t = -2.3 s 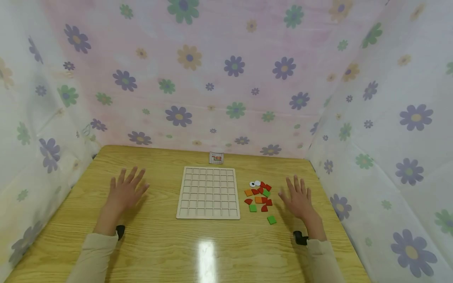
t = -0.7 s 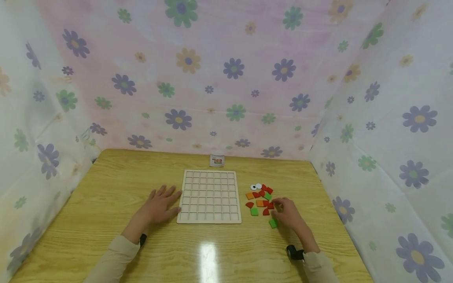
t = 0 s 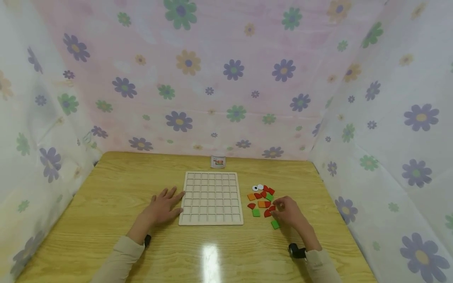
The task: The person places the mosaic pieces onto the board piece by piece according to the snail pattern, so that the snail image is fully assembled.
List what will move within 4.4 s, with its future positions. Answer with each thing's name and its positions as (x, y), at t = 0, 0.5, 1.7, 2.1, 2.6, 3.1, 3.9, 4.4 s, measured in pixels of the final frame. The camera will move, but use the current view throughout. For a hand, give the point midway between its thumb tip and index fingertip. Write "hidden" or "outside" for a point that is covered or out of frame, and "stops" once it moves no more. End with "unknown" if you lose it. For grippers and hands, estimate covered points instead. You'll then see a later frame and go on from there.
red quarter-circle mosaic piece: (273, 208) (273, 208) (274, 206) (275, 206) (274, 200) (263, 197) (243, 194) (234, 191)
right hand: (277, 210) (277, 210) (278, 209) (280, 210) (278, 202) (265, 201) (248, 197) (238, 193)

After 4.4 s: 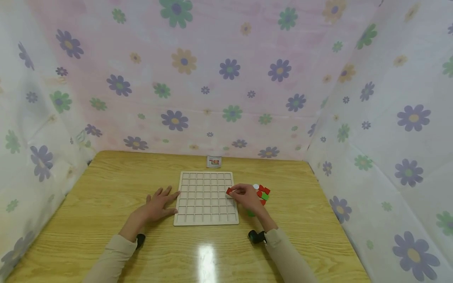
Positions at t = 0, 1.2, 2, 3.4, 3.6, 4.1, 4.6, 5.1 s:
right hand: (234, 193) (227, 188) (226, 189) (267, 212) (266, 214) (267, 215) (266, 215) (259, 214)

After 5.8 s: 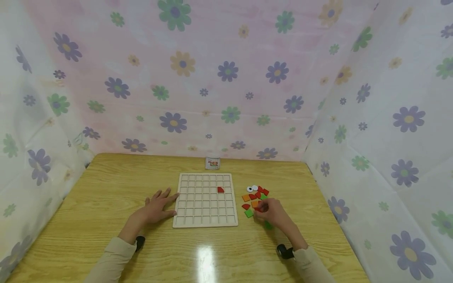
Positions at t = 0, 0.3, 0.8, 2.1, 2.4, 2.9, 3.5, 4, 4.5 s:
red quarter-circle mosaic piece: (258, 209) (256, 209) (252, 209) (233, 204) (228, 200) (223, 198) (221, 196) stops
right hand: (259, 213) (258, 214) (253, 214) (237, 206) (231, 197) (227, 197) stops

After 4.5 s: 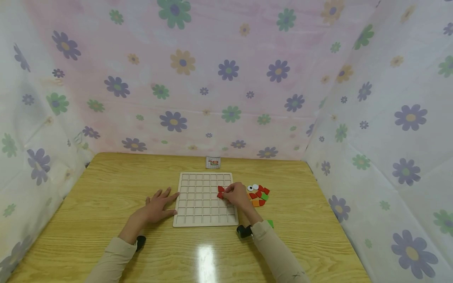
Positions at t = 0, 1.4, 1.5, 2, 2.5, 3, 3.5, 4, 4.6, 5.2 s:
right hand: (227, 195) (224, 197) (224, 197) (228, 191) (253, 193) (268, 206) (273, 226) (272, 225) (263, 209) (258, 206)

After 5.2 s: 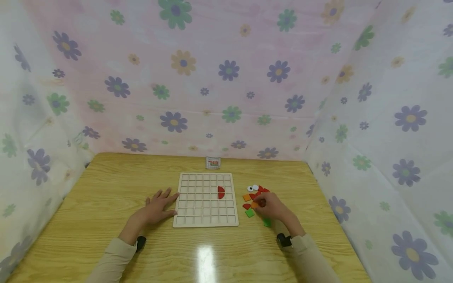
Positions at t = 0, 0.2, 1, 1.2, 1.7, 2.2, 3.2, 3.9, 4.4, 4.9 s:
orange square mosaic piece: (255, 204) (254, 199) (217, 189) stops
right hand: (258, 206) (256, 200) (220, 192) (218, 192) (218, 192) (216, 191) (217, 191) (218, 191) (220, 186) (242, 185)

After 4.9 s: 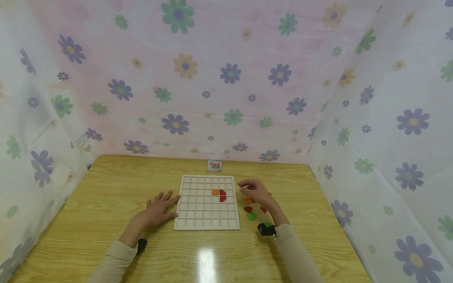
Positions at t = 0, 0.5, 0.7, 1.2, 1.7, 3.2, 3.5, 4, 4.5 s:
orange square mosaic piece: (248, 200) (248, 200) (248, 200) (248, 200) (248, 200) (248, 202) (248, 198) (241, 197) (233, 199)
right hand: (243, 188) (266, 207) (271, 212) (276, 219) (268, 214) (252, 203) (249, 201) (243, 200) (236, 202)

